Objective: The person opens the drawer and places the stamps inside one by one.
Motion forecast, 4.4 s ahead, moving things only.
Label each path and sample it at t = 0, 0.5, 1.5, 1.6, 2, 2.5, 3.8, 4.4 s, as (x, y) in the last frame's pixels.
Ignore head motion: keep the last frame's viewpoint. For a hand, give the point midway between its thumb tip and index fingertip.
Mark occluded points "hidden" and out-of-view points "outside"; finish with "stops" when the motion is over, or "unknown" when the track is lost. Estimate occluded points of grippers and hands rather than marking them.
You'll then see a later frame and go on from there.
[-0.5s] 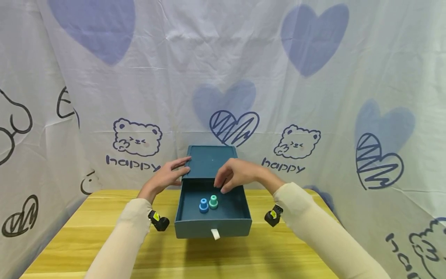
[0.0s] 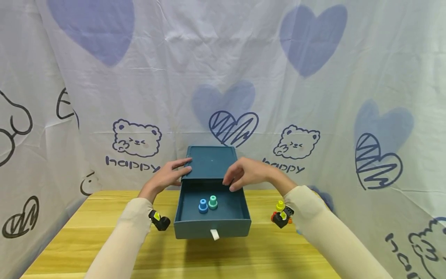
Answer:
right hand: (225, 184) (241, 183) (273, 203) (275, 204) (283, 210) (290, 215) (293, 221) (291, 223)

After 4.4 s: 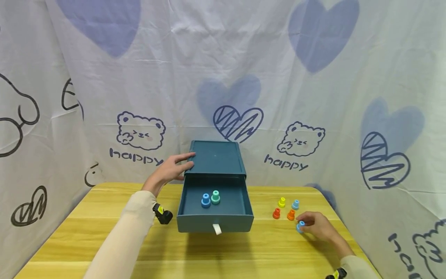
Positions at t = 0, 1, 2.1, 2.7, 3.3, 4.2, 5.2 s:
blue stamp: (301, 227) (299, 227) (290, 217) (283, 205) (276, 193) (253, 184) (232, 182)
right hand: (293, 221) (293, 221) (283, 210) (278, 200) (270, 190) (249, 181) (230, 180)

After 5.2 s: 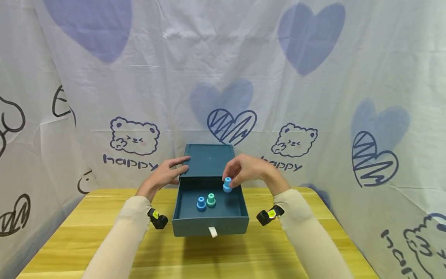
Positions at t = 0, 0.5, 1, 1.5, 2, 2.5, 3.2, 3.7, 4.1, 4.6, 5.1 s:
blue stamp: (227, 184) (223, 187) (222, 190) (224, 194) (225, 199) stops
right hand: (225, 182) (220, 184) (220, 187) (222, 189) (222, 194) (224, 187) (231, 190) (228, 203) (223, 215) (216, 231) (211, 232)

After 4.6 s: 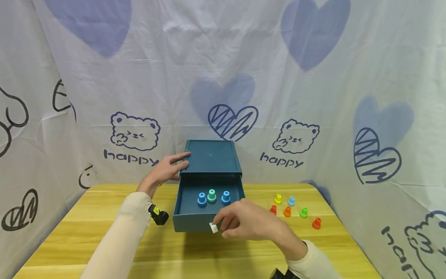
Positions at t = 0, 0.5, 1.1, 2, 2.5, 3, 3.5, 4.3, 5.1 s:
mint green stamp: (212, 196) (212, 196) (212, 196) (211, 191) (211, 187) (211, 182) (211, 177) hidden hidden
blue stamp: (226, 198) (226, 198) (226, 198) (225, 193) (225, 189) (224, 183) (223, 178) hidden hidden
teal drawer with white pull tab: (211, 210) (211, 210) (211, 209) (211, 204) (211, 199) (211, 194) (211, 188) (210, 182) (210, 182)
right hand: (217, 227) (212, 228) (211, 227) (211, 219) (209, 215) (209, 208) (208, 197) (209, 187) (208, 186)

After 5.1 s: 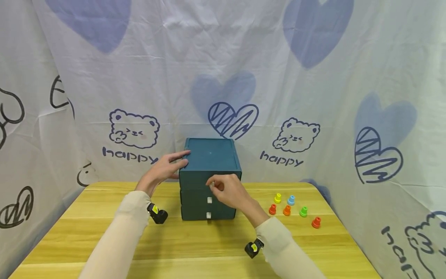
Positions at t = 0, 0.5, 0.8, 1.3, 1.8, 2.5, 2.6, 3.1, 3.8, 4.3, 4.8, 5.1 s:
teal drawer with white pull tab: (209, 198) (209, 198) (209, 198) (210, 198) (210, 198) (210, 201) (210, 201) (210, 202) (210, 205) (210, 206) (210, 208) (210, 210)
right hand: (208, 185) (210, 195) (208, 200) (206, 199) (207, 199) (207, 203) (207, 203) (207, 206) (207, 211) (208, 214) (208, 217) (208, 220)

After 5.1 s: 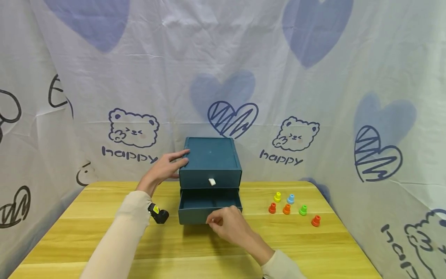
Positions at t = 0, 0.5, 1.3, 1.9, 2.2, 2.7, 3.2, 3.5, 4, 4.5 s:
teal drawer with white pull tab: (210, 209) (210, 212) (210, 217) (211, 220) (211, 222) stops
right hand: (208, 219) (207, 224) (207, 233) (208, 238) (208, 241) (207, 245) (207, 246) (211, 239) (226, 217) (242, 203)

